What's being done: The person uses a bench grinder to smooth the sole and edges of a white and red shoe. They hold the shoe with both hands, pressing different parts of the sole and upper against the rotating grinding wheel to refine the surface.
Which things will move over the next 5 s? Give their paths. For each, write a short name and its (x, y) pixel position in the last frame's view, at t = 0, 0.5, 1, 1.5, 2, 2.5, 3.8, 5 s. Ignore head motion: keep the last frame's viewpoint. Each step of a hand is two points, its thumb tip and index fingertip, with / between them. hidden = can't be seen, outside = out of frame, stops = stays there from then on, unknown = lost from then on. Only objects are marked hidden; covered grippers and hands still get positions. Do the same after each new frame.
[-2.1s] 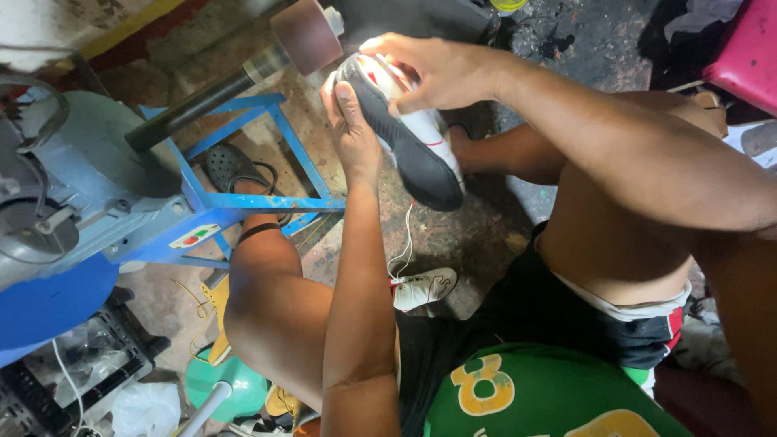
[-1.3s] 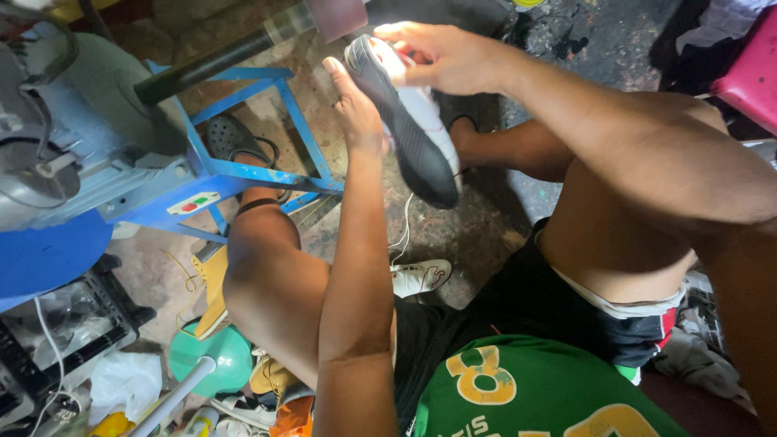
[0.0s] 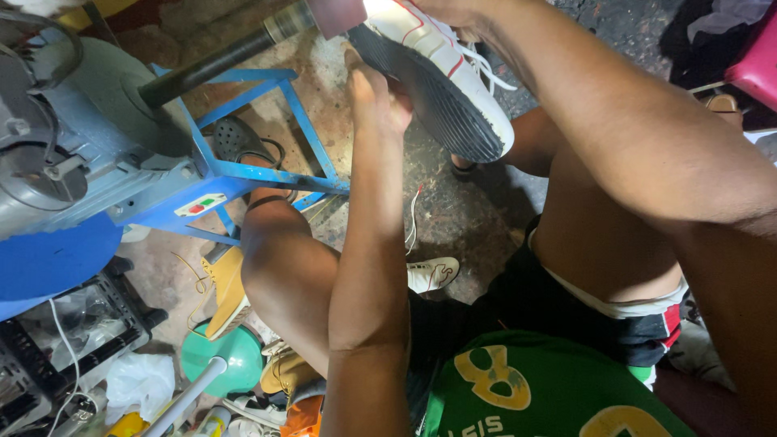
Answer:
white and red shoe with black sole: (435, 76) (441, 76) (445, 95) (410, 113) (396, 113) (391, 114) (425, 86) (428, 76)
left hand: (348, 51)/(381, 33) (349, 51)/(383, 35) (342, 54)/(385, 65) (348, 62)/(346, 51) (341, 65)/(353, 41) (337, 66)/(351, 41) (352, 56)/(391, 31) (350, 46)/(391, 25)
right hand: outside/(386, 26) outside/(388, 27) (395, 8)/(402, 34) (414, 100)/(395, 41) (409, 109)/(375, 50) (403, 111)/(370, 52) (393, 4)/(391, 16) (390, 2)/(390, 28)

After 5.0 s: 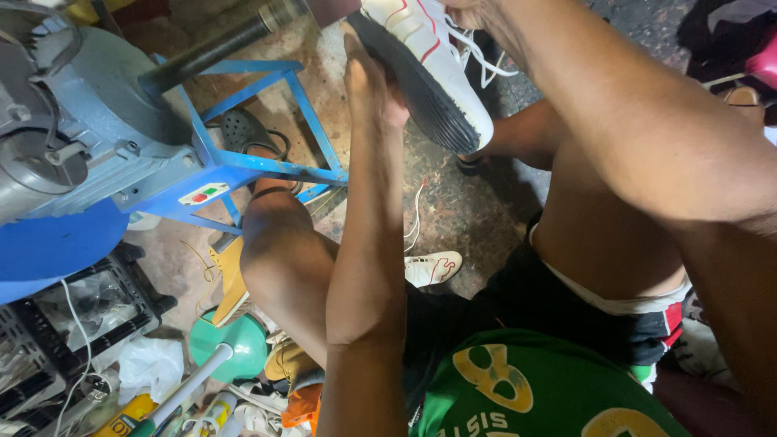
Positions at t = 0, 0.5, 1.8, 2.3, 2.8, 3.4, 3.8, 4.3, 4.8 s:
white and red shoe with black sole: (422, 67) (428, 67) (384, 119) (402, 115) (356, 132) (354, 125) (350, 127) (351, 133) (345, 126)
left hand: (344, 36)/(386, 15) (346, 42)/(386, 27) (338, 64)/(317, 45) (312, 63)/(340, 51) (294, 64)/(310, 46) (283, 61)/(304, 42) (285, 60)/(298, 44) (288, 63)/(301, 43) (308, 87)/(297, 44)
right hand: outside/(383, 17) outside/(388, 15) (363, 59)/(351, 56) (361, 37)/(362, 75) (327, 78)/(323, 61) (321, 61)/(322, 60) (322, 68)/(316, 56) (323, 81)/(320, 48) (347, 100)/(323, 48)

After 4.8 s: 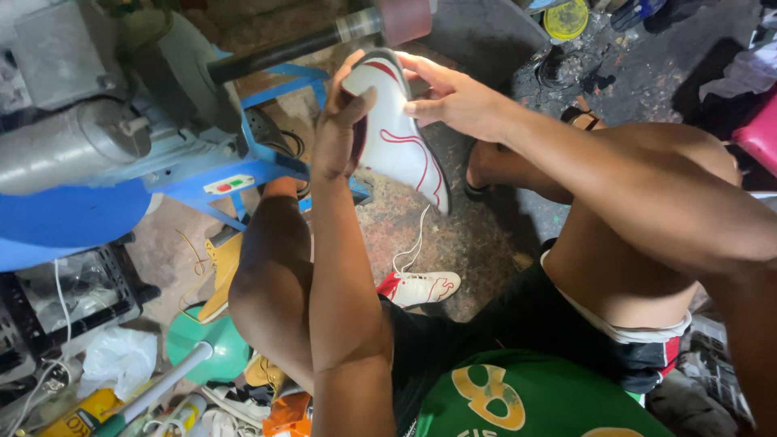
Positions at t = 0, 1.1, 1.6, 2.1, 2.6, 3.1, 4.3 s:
white and red shoe with black sole: (396, 134) (389, 162) (401, 140) (402, 131) (403, 127) (402, 127) (396, 128)
left hand: (373, 93)/(364, 53) (355, 96)/(381, 91) (348, 70)/(360, 58) (346, 65)/(355, 58) (347, 60)/(355, 56) (348, 57)/(357, 43) (347, 67)/(360, 55)
right hand: (405, 110)/(388, 60) (402, 119)/(388, 86) (391, 108)/(386, 82) (394, 76)/(400, 101) (392, 66)/(401, 94) (395, 70)/(387, 81) (390, 77)/(386, 84)

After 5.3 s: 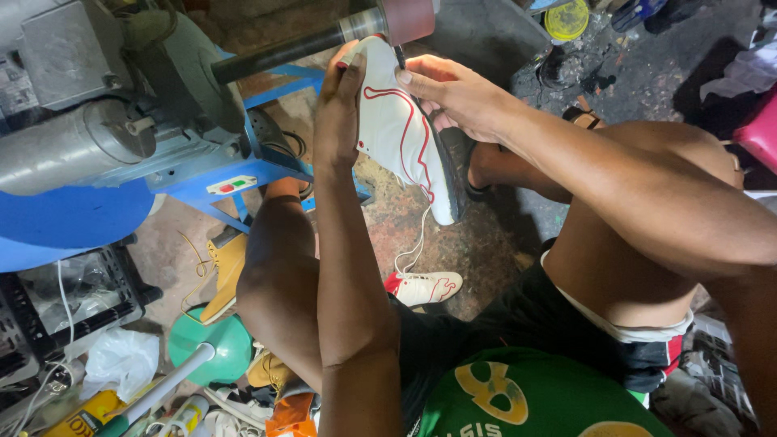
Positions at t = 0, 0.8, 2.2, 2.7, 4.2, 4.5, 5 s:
white and red shoe with black sole: (404, 131) (400, 138) (385, 132) (386, 128) (390, 139) (390, 139) (377, 139)
left hand: (354, 60)/(364, 42) (366, 69)/(363, 39) (365, 70)/(344, 52) (359, 63)/(337, 55) (372, 84)/(349, 57) (375, 89)/(349, 56) (373, 92)/(341, 61)
right hand: (402, 79)/(395, 83) (408, 97)/(397, 81) (384, 68)/(371, 68) (384, 61)/(375, 71) (394, 86)/(382, 64) (395, 92)/(386, 61) (395, 85)/(382, 66)

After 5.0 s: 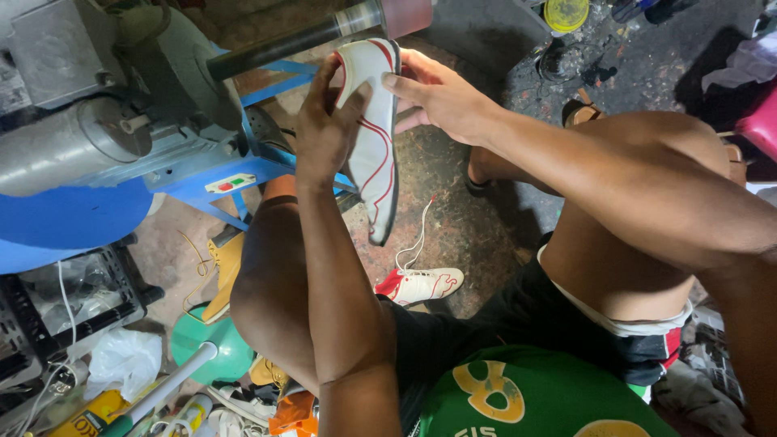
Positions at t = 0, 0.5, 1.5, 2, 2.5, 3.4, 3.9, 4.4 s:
white and red shoe with black sole: (370, 136) (368, 136) (383, 138) (390, 163) (401, 169) (382, 133) (399, 118) (397, 119)
left hand: (364, 89)/(332, 58) (355, 71)/(336, 52) (367, 95)/(346, 81) (368, 109)/(361, 98) (344, 128)/(351, 113) (345, 61)/(355, 52) (353, 52)/(355, 43) (354, 55)/(355, 41)
right hand: (386, 81)/(374, 62) (380, 61)/(372, 69) (397, 69)/(380, 61) (393, 104)/(377, 96) (373, 114)/(366, 120) (393, 71)/(376, 72) (401, 69)/(379, 64) (398, 61)/(386, 50)

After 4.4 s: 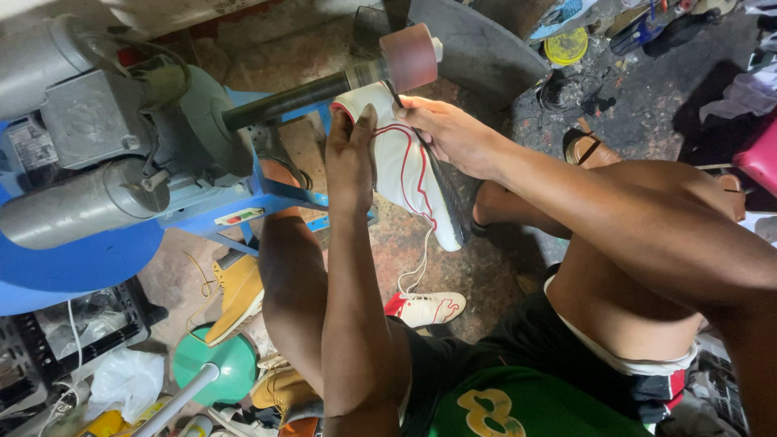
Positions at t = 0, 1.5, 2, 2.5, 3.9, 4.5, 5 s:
white and red shoe with black sole: (404, 165) (402, 169) (404, 170) (407, 175) (436, 173) (396, 181) (368, 187)
right hand: (405, 115)/(394, 102) (402, 115)/(388, 114) (408, 120)/(399, 101) (408, 126)/(393, 109) (457, 144)/(426, 108) unknown

